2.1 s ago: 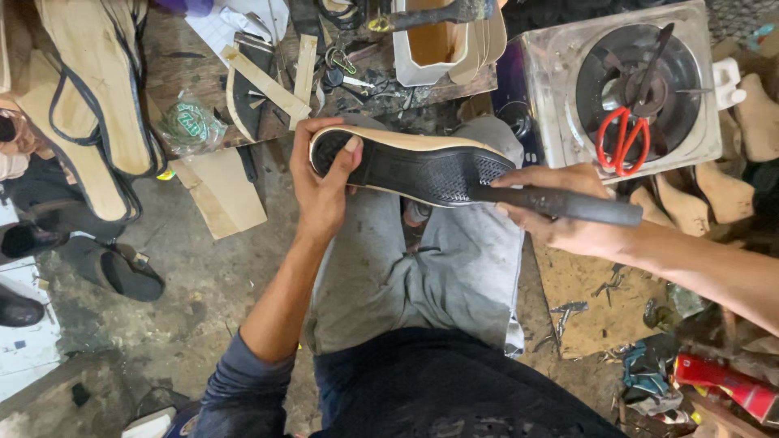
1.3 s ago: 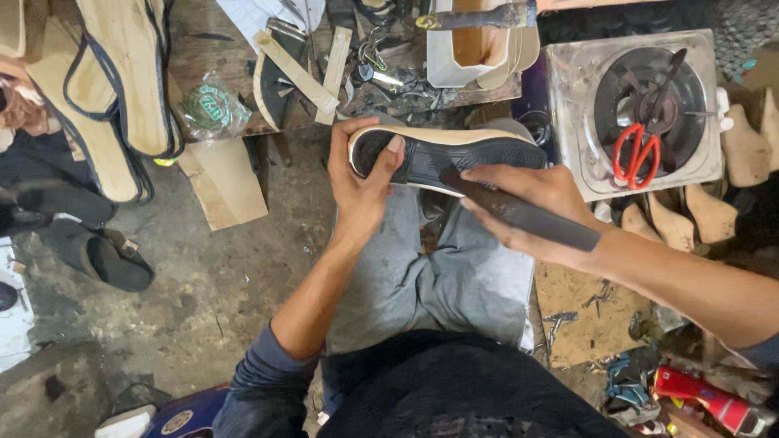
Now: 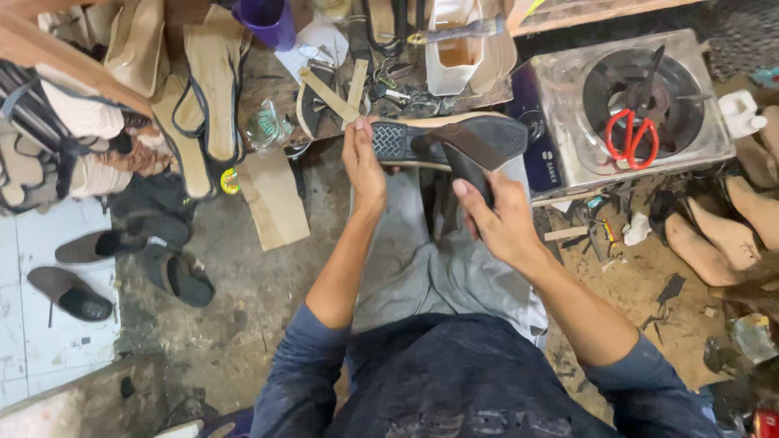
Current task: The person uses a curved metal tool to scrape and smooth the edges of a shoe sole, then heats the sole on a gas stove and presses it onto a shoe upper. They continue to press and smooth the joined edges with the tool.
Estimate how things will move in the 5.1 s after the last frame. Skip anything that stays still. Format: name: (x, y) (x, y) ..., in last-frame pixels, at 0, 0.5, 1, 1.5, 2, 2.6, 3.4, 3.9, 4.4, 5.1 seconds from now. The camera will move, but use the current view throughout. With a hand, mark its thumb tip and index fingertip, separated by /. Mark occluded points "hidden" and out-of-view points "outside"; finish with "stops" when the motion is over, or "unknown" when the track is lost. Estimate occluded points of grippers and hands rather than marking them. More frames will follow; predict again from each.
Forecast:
cream shoe with black sole on a wooden last: (438, 141) (445, 148) (449, 145) (452, 147) (461, 148) (457, 158) (458, 162) (458, 163) (443, 166) (445, 167)
curved metal cobbler's hammer with black handle: (469, 156) (627, 235) (549, 161) (566, 172) (455, 182) (508, 220) (534, 198) (588, 206) (514, 327) (525, 324)
left hand: (358, 128)/(378, 126) (354, 131)/(375, 129) (358, 125)/(380, 120) (360, 127)/(378, 124) (371, 131)/(390, 128) (348, 143)/(385, 136) (371, 138)/(387, 138) (371, 131)/(385, 136) (332, 143)/(384, 119) (371, 173)/(393, 122)
right hand: (462, 192)/(464, 198) (587, 257)/(570, 230) (527, 200)/(525, 204) (550, 190)/(545, 208) (440, 202)/(445, 199) (448, 212)/(441, 200) (512, 219)/(518, 222) (579, 229)/(563, 231) (557, 268)/(560, 258) (469, 211)/(473, 154)

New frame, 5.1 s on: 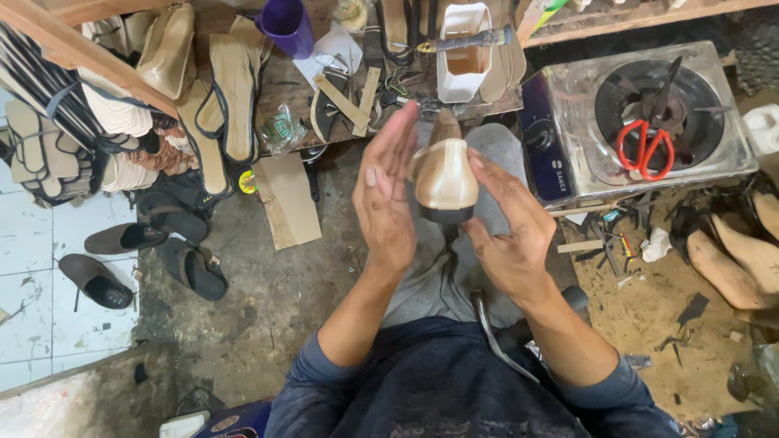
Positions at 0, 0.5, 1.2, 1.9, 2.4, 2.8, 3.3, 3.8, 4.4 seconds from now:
cream shoe with black sole on a wooden last: (446, 170) (463, 177) (456, 160) (497, 164) (491, 178) (486, 180) (529, 137) (536, 134) (545, 174)
left hand: (372, 173)/(397, 126) (392, 169)/(430, 157) (364, 178)/(378, 151) (484, 203)/(462, 117) (477, 198)/(442, 135) (472, 200)/(443, 135) (352, 137)/(354, 103) (403, 138)/(415, 110) (573, 267)/(580, 215)
right hand: (470, 215)/(473, 157) (490, 226)/(513, 173) (487, 229)/(526, 159) (517, 206)/(548, 127) (575, 181)/(544, 121) (569, 184)/(538, 125) (616, 164)/(629, 106) (640, 158)/(619, 118) (561, 151)/(524, 133)

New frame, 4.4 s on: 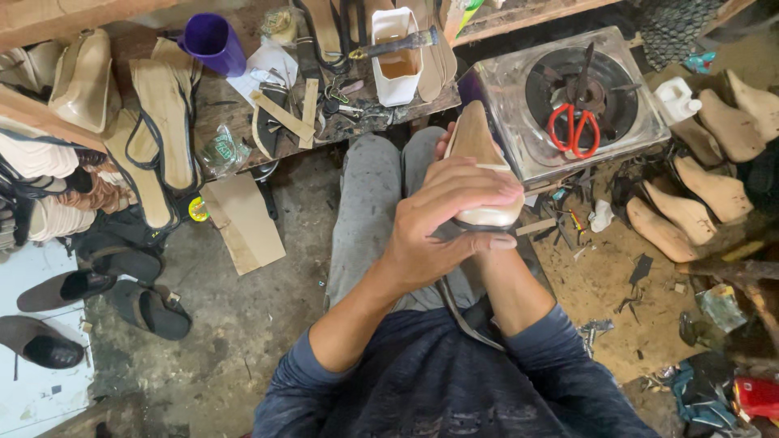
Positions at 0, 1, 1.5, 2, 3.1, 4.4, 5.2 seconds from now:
cream shoe with black sole on a wooden last: (478, 164) (464, 136) (436, 125) (440, 120) (407, 256) (406, 241) (405, 249)
curved metal cobbler's hammer with black handle: (472, 319) (472, 319) (472, 319) (472, 319) (491, 333) (504, 224) (487, 221)
left hand: (510, 247)/(508, 197) (451, 182)/(432, 114) (433, 152)/(425, 72) (441, 145)/(427, 70) (411, 212)/(415, 194) (420, 211)/(420, 205) (410, 210)/(416, 207)
right hand: (494, 141)/(458, 128) (440, 167)/(502, 118) (435, 189)/(473, 115) (444, 186)/(481, 107) (511, 346)/(474, 329) (468, 209)/(454, 214) (465, 202)/(451, 203)

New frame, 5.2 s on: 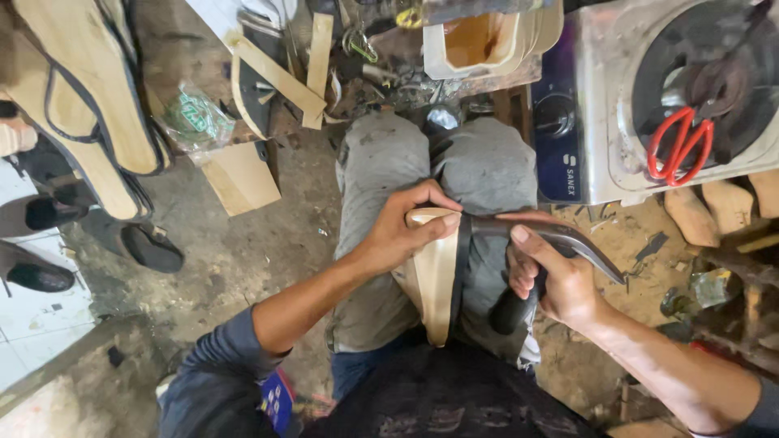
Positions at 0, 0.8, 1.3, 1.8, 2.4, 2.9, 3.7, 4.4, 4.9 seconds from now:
cream shoe with black sole on a wooden last: (435, 270) (439, 372) (447, 331) (459, 329) (380, 339) (298, 348) (354, 271) outside outside
curved metal cobbler's hammer with black handle: (539, 247) (474, 318) (485, 311) stops
left hand: (448, 222)/(454, 213) (421, 253)/(445, 285) (450, 226)/(459, 233) (464, 215)/(473, 223) (408, 298)/(395, 262) (303, 299)/(296, 279) (322, 206)/(337, 158) (409, 191)/(429, 163) (388, 191)/(408, 164)
right hand: (522, 234)/(501, 222) (477, 353)/(466, 324) (436, 297)/(484, 272) (443, 295)/(494, 274) (398, 288)/(422, 279) (343, 318)/(348, 285) (400, 354)/(412, 284) outside outside

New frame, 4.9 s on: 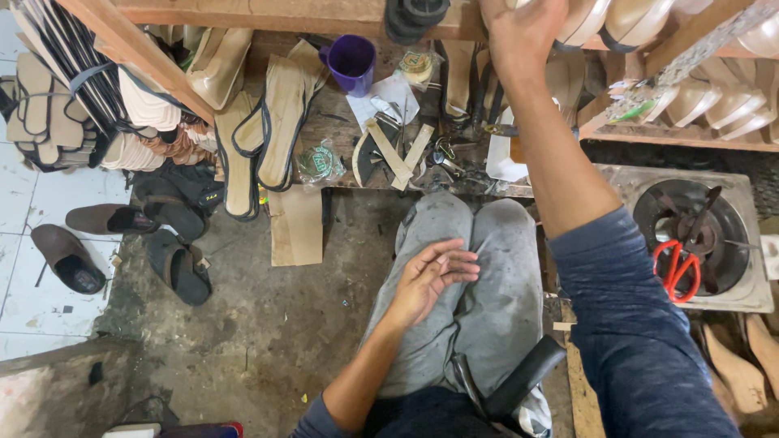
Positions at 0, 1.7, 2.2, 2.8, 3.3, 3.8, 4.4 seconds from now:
cream shoe with black sole on a wooden last: (517, 5) (502, 1) stops
left hand: (442, 258)/(460, 243) (425, 259)/(437, 247) (428, 257)/(440, 246) (433, 284)/(436, 255) (444, 287)/(446, 251) stops

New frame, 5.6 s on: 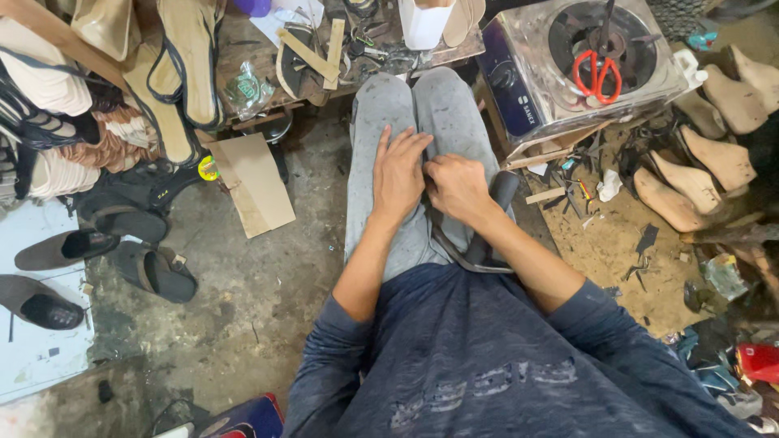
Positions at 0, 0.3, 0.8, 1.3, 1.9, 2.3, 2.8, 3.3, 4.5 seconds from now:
cream shoe upper on a last, without sole: (103, 24) (103, 24) (103, 24) (103, 24) (103, 24) (103, 24) (104, 18) (103, 18) (453, 97)
left hand: (415, 160)/(428, 137) (405, 151)/(415, 132) (404, 148)/(412, 130) (404, 148)/(413, 130) (407, 145)/(410, 133) (338, 124)/(327, 101) (117, 40)/(96, 37) (114, 16)/(51, 9) (419, 163)/(399, 109)
right hand: (431, 184)/(431, 177) (421, 177)/(419, 152) (418, 177)/(415, 137) (419, 178)/(416, 140) (422, 173)/(417, 130) (420, 177)/(416, 130) (417, 170)/(415, 130) (416, 170)/(416, 133) (439, 121)/(437, 85)

